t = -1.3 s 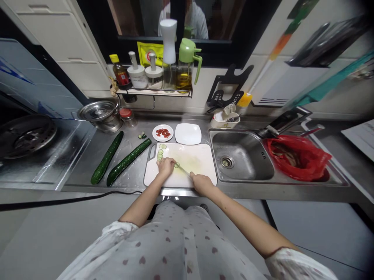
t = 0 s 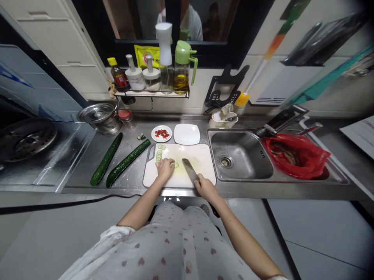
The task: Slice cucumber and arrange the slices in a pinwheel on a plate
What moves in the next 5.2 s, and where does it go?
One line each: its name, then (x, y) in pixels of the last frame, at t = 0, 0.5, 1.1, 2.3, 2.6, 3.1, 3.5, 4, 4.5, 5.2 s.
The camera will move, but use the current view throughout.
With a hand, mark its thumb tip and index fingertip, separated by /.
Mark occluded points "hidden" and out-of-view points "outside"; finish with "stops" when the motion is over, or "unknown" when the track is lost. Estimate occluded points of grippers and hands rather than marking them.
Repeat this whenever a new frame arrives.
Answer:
kitchen knife with black handle: (192, 173) (194, 165) stops
cucumber slice: (162, 147) (162, 147) (162, 147) (162, 147) (162, 147) (163, 146) (163, 146) (163, 147) (164, 147) (177, 164)
left hand: (173, 164)/(174, 163) (176, 164)/(175, 163) (176, 168)/(174, 169) (161, 149)/(159, 147) (163, 147)/(161, 146) (163, 148)/(163, 145) (164, 147)/(164, 146) (163, 147)/(164, 146) (164, 146)/(165, 146) (174, 162)/(177, 161)
right hand: (197, 181)/(197, 179) (197, 173)/(197, 170) stops

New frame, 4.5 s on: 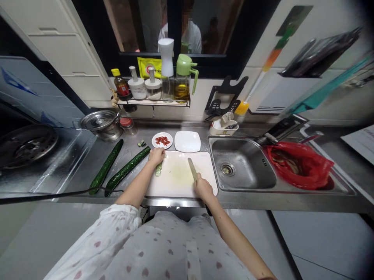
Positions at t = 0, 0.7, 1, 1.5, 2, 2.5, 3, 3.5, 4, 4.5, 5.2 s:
kitchen knife with black handle: (194, 171) (194, 172) (193, 172) (187, 182) (188, 186) (188, 185) (187, 186) (185, 183) (185, 183) (186, 181) (189, 184)
cucumber slice: (164, 155) (177, 173) stops
left hand: (164, 154)/(165, 154) (174, 170)/(177, 169) (174, 171)/(175, 169) stops
right hand: (198, 182)/(197, 178) (198, 182)/(197, 178) (197, 183)/(196, 178) (194, 191)/(194, 189) (197, 195)/(195, 193) (197, 197)/(194, 193) (196, 197)/(192, 192) (194, 194)/(190, 190) (194, 195)/(191, 191) (197, 191)/(192, 186) (201, 198)/(196, 192)

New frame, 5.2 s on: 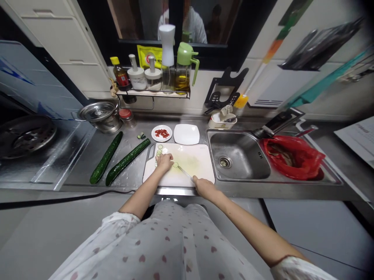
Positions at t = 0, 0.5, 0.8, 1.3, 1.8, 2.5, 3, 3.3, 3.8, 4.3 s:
kitchen knife with black handle: (188, 174) (192, 176) (196, 167) stops
cucumber slice: (175, 165) (177, 165) (177, 165) (177, 164) (177, 164) (159, 165) (159, 163) (159, 163) hidden hidden
left hand: (173, 162)/(172, 160) (174, 164)/(174, 163) (173, 163)/(175, 164) (173, 163)/(175, 163) (175, 162)/(176, 163) (157, 165)/(158, 164) (155, 164)/(156, 163) (157, 153)/(156, 151) (161, 146)/(159, 147) (162, 147)/(160, 146)
right hand: (200, 186)/(195, 182) (198, 183)/(198, 182) (200, 174)/(200, 172) stops

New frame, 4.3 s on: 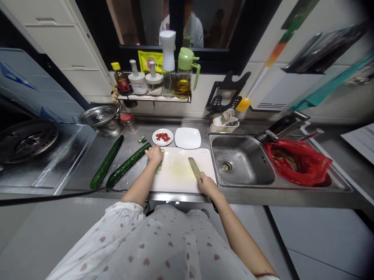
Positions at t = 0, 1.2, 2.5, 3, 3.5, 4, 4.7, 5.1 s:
kitchen knife with black handle: (196, 170) (189, 177) (187, 180) (186, 178) (186, 178) (186, 176) (188, 178) (191, 180)
cucumber slice: (162, 151) (177, 169) stops
left hand: (162, 151)/(160, 150) (173, 167)/(174, 166) (173, 166)/(174, 166) (173, 165)/(174, 165) (173, 165)/(173, 165) (174, 165)/(173, 165) (173, 165)/(173, 165) (175, 168)/(175, 167)
right hand: (200, 178)/(199, 177) (196, 186)/(196, 183) (196, 192)/(193, 188) (194, 190)/(191, 184) (194, 189)/(191, 184) (196, 185)/(192, 181) (201, 189)/(195, 184) (202, 192)/(197, 187)

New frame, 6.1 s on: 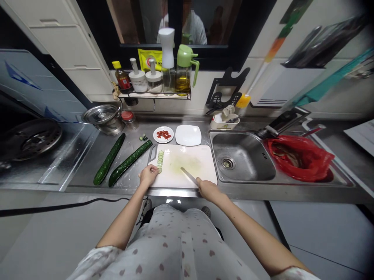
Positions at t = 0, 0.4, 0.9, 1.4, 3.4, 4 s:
kitchen knife with black handle: (192, 177) (190, 176) (209, 169) (209, 165) (209, 161) (209, 161)
left hand: (159, 169)/(157, 170) (155, 170)/(156, 169) (157, 168)/(156, 166) (158, 168)/(157, 166) (161, 164)/(161, 162) (165, 165)/(165, 163)
right hand: (201, 187)/(198, 184) (198, 185)/(197, 183) (210, 170)/(210, 170) (211, 168)/(214, 165) (199, 138)/(198, 138) (202, 138)/(202, 137)

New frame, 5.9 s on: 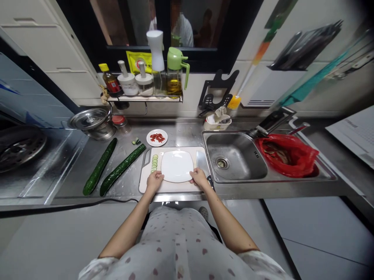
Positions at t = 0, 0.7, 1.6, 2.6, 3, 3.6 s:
cucumber slice: hidden (153, 173) (156, 173) (154, 175) (164, 170) (169, 167)
right hand: (190, 172)/(191, 172) (190, 173)/(192, 171) (187, 169)/(187, 167) (179, 172)/(179, 172) (169, 169)/(167, 166) (173, 165)/(171, 166)

